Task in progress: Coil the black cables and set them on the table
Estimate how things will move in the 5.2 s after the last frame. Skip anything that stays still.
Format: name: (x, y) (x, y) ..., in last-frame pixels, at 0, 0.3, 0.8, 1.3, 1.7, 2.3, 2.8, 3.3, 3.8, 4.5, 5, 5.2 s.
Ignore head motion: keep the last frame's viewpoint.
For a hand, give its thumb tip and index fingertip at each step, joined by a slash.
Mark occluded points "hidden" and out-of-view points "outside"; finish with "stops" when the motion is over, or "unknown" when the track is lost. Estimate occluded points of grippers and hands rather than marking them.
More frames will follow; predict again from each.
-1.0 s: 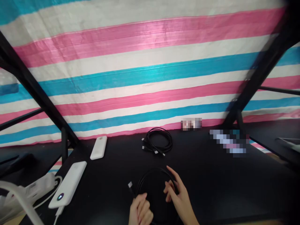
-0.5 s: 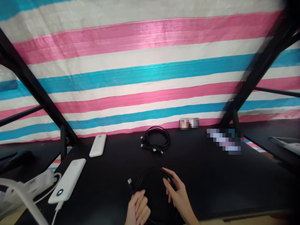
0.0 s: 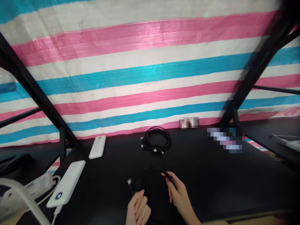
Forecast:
black cable: (156, 193) (158, 195) (161, 189) (159, 192) (157, 192) (160, 195) (161, 200) (161, 198) (155, 188) (154, 187) (149, 188) (144, 184)
left hand: (142, 192)/(134, 212) (143, 191)/(135, 208) (147, 186)/(151, 195) (143, 180)/(143, 180) (142, 180)/(142, 171) (144, 181)/(146, 173) (148, 183)/(147, 173) (145, 182)/(146, 171) (138, 178)/(139, 170) (139, 179)/(139, 171) (135, 180)/(132, 172) (130, 181)/(126, 175)
right hand: (166, 177)/(163, 175) (167, 177)/(165, 178) (175, 176)/(173, 174) (170, 175)/(171, 162) (170, 174)/(167, 165) (157, 175)/(155, 165) (155, 176)/(157, 178) (159, 178)/(157, 168) (161, 175)/(160, 164) (163, 171)/(162, 165) (160, 176)/(159, 168) (159, 179)/(158, 175)

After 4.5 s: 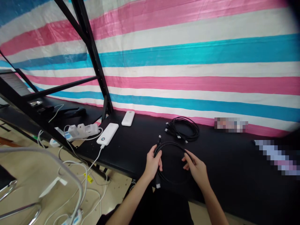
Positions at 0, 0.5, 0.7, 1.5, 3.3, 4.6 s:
black cable: (172, 162) (169, 160) (164, 156) (173, 155) (188, 124) (186, 128)
left hand: (163, 150)/(161, 145) (159, 149)/(155, 144) (155, 148)/(150, 144) (162, 152)/(161, 151) (182, 127)/(176, 125) (166, 131)/(166, 135)
right hand: (185, 154)/(184, 150) (182, 156)/(181, 151) (179, 159)/(178, 156) (191, 153)/(189, 160) (200, 127)/(196, 131) unknown

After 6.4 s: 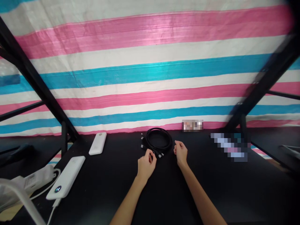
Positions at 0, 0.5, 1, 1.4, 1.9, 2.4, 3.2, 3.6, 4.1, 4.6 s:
black cable: (158, 139) (158, 139) (158, 139) (158, 140) (158, 140) (151, 139) (133, 141) (120, 143) (121, 142) (129, 143)
black cable: hidden hidden hidden hidden hidden (151, 141) (133, 143) (119, 145) (120, 144) (122, 143)
black cable: hidden hidden hidden hidden hidden (150, 143) (132, 145) (119, 147) (120, 145) (121, 145)
left hand: (153, 155)/(153, 157) (159, 157)/(159, 160) (160, 158)/(160, 163) (159, 158)/(159, 164) (160, 160)/(159, 165) (154, 154)/(154, 160) (141, 152)/(144, 144) (130, 149)/(128, 141) (130, 149)/(132, 146) (144, 153)/(144, 146)
right hand: (175, 140)/(176, 144) (171, 139)/(172, 142) (173, 141)/(174, 137) (172, 143)/(174, 138) (172, 143)/(174, 138) (163, 146)/(166, 137) (159, 151)/(155, 147) (153, 155)/(149, 151) (148, 159)/(143, 158) (161, 143)/(150, 144)

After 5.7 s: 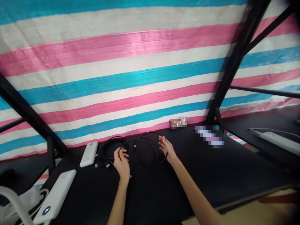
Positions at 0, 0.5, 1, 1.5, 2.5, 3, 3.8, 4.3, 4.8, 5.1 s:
black cable: (146, 149) (150, 146) (153, 150) (147, 152) (142, 159) (152, 182) outside outside (148, 221) (141, 222)
left hand: (121, 150)/(122, 147) (93, 170)/(91, 167) (96, 178)/(96, 174) (98, 184)/(102, 177) (129, 174)/(117, 162) unknown
right hand: (162, 136)/(159, 136) (179, 134)/(175, 134) (190, 134)/(185, 134) (177, 133)/(173, 133) (150, 166)/(143, 152) unknown

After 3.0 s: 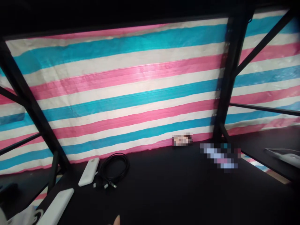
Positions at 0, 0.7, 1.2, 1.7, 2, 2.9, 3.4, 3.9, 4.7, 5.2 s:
black cable: (148, 207) outside outside outside outside (136, 222) (140, 218) (148, 180) (147, 160) (147, 160)

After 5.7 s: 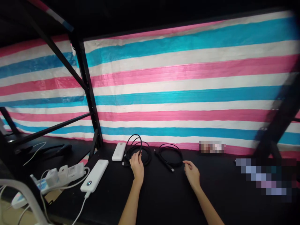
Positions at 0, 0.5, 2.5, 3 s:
black cable: (134, 149) (142, 157) hidden hidden
left hand: (141, 155)/(141, 152) (144, 170)/(145, 164) (139, 163)/(141, 157) (143, 162)/(146, 160)

